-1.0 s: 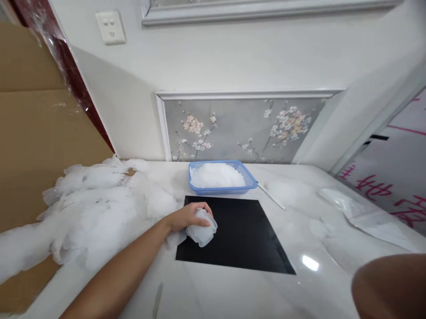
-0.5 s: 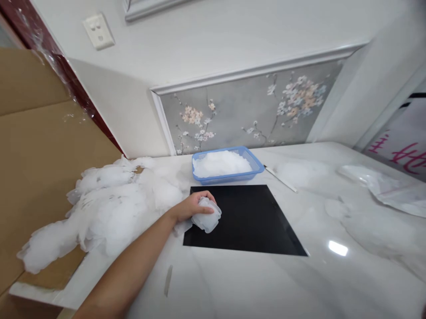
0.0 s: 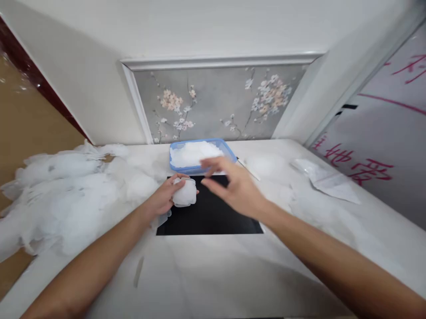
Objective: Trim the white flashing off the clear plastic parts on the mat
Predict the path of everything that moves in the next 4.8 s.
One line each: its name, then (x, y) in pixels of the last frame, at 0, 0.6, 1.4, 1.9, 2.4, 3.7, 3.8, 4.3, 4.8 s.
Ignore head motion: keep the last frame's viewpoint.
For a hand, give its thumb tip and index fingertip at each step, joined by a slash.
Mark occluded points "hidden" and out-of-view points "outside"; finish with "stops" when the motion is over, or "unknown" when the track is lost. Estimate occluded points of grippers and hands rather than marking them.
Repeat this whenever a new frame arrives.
stack of clear plastic parts: (184, 192) (192, 197) (183, 190) (182, 191) (182, 191) (185, 191) (184, 191) (184, 192) (180, 192)
clear plastic part: hidden hidden (208, 185) (208, 186) (207, 185) (212, 186) (212, 185) (214, 192) (220, 188)
left hand: (187, 181)/(187, 180) (199, 199)/(199, 184) (181, 188)/(188, 176) (181, 188)/(187, 176) (181, 188)/(187, 176) (189, 184)/(187, 178) stops
right hand: (201, 188)/(196, 176) (199, 196)/(202, 192) (218, 185)/(214, 174) (222, 190)/(213, 174) (211, 194)/(205, 183) (217, 168)/(210, 175) (217, 168)/(211, 175) (202, 197)/(196, 188) (213, 190)/(203, 185)

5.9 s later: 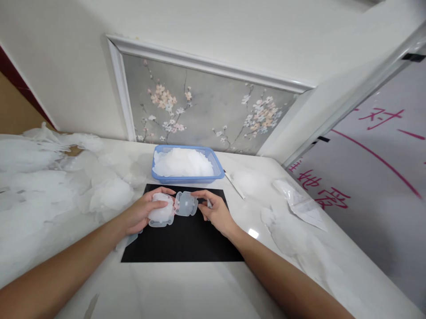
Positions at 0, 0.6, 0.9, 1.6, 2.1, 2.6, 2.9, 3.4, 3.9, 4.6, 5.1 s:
stack of clear plastic parts: (161, 210) (161, 210) (161, 209) (168, 209) (163, 209) (164, 208) stops
clear plastic part: (209, 205) (211, 208) (209, 215) (201, 221) (211, 220) (212, 220) (212, 220) (212, 221) (213, 218) (203, 219) (206, 215)
clear plastic part: (186, 204) (186, 201) (193, 197) hidden hidden hidden hidden hidden hidden hidden hidden
left hand: (173, 202)/(173, 193) (173, 202)/(173, 193) (167, 204)/(172, 190) (173, 208)/(174, 186) (177, 202)/(176, 196) (176, 201)/(175, 196) (176, 202)/(175, 196) (176, 202)/(175, 197) (163, 209)/(172, 190) (169, 210)/(173, 186) (170, 205)/(175, 188)
right hand: (200, 205)/(191, 196) (198, 203)/(193, 193) (199, 194)/(202, 200) (184, 214)/(185, 203) (195, 202)/(200, 200) (196, 201)/(196, 201) (196, 200)/(196, 201) (196, 204)/(195, 202) (198, 197)/(200, 194) (190, 211)/(189, 199) (198, 203)/(192, 202)

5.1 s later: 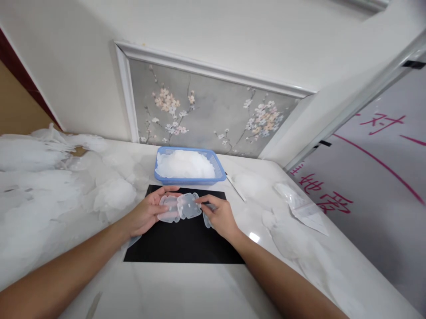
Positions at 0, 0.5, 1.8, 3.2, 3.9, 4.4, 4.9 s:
clear plastic part: (208, 216) (209, 216) (210, 221) (198, 219) (198, 219) hidden hidden
left hand: (173, 206)/(178, 188) (172, 207)/(178, 189) (171, 206)/(175, 186) (160, 184)/(180, 187) (160, 185)/(180, 188) (161, 186)/(181, 188) (163, 222)/(180, 190)
right hand: (201, 204)/(195, 203) (201, 202)/(197, 200) (203, 200)/(202, 204) (185, 222)/(183, 207) (184, 222)/(183, 209) (184, 220)/(182, 224) (187, 216)/(185, 221)

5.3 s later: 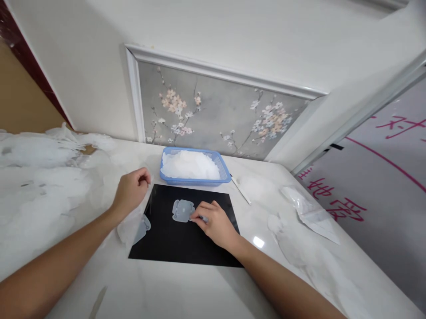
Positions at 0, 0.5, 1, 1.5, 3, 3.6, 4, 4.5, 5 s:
stack of clear plastic parts: (183, 211) (190, 206) (175, 207) (176, 206) (183, 207) (182, 208) (184, 208) hidden hidden
clear plastic part: hidden (214, 227) (220, 220) (221, 218) (207, 226) (206, 226) (204, 226) hidden hidden
left hand: (148, 186)/(154, 186) (149, 186)/(145, 191) (174, 192)/(172, 198) (172, 188)/(178, 192) (171, 185)/(184, 193) (171, 186)/(184, 193) (178, 192)/(187, 195) (134, 240)/(147, 226) (138, 221)/(133, 216)
right hand: (193, 218)/(191, 221) (199, 203)/(202, 206) (206, 196)/(206, 196) (209, 195)/(208, 195) (196, 214)/(191, 205) (195, 214)/(190, 209) (195, 211)/(193, 212) (196, 147)/(196, 150) (205, 155)/(207, 154)

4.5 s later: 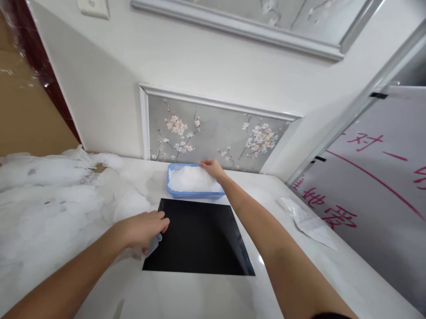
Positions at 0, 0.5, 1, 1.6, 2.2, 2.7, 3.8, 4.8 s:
bunch of clear plastic parts: hidden hidden (143, 211) (189, 225) (191, 225) stops
clear plastic part: hidden hidden hidden hidden (204, 223) (212, 217) (214, 216) (215, 213)
left hand: (149, 250)/(160, 236) (152, 232)/(147, 227) (149, 214)/(153, 200) (192, 233)/(192, 215) (191, 217)/(191, 217) (189, 201)/(187, 200) (188, 210)/(190, 198) (186, 214)/(190, 198)
right hand: (200, 163)/(200, 165) (208, 170)/(210, 169) (213, 205)/(210, 204) (189, 224)/(192, 219) (213, 216)/(211, 214) (220, 211)/(214, 209) (220, 208)/(217, 204) (228, 197)/(220, 201)

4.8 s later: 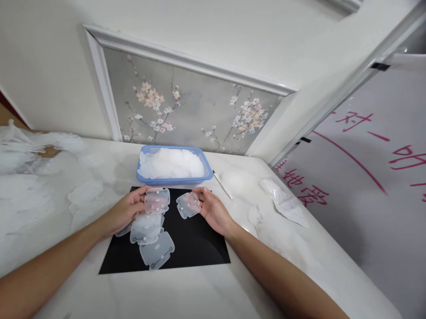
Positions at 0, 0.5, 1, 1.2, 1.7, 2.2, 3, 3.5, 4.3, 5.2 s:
clear plastic part: (188, 205) (188, 206) (185, 209) (177, 211) (185, 213) (189, 204) (175, 212) (194, 226) (209, 213) (209, 213)
clear plastic part: (157, 200) (156, 203) (156, 204) (158, 204) (160, 202) (161, 207) (171, 214) (192, 223) (187, 207) (187, 208)
left hand: (154, 209)/(162, 189) (154, 209)/(161, 191) (156, 214)/(163, 194) (156, 207)/(160, 199) (160, 203)/(163, 195) (160, 216)/(166, 199) (170, 218)/(171, 204) (151, 221)/(161, 204) (152, 235)/(161, 231) (160, 214)/(161, 204)
right hand: (204, 187)/(195, 191) (203, 189)/(194, 194) (194, 212)/(188, 198) (186, 211)/(182, 203) (189, 202)/(191, 205) (208, 186)/(192, 190) (181, 206)/(180, 196) (183, 220)/(180, 223) (193, 203)/(190, 199) (194, 202)/(191, 198)

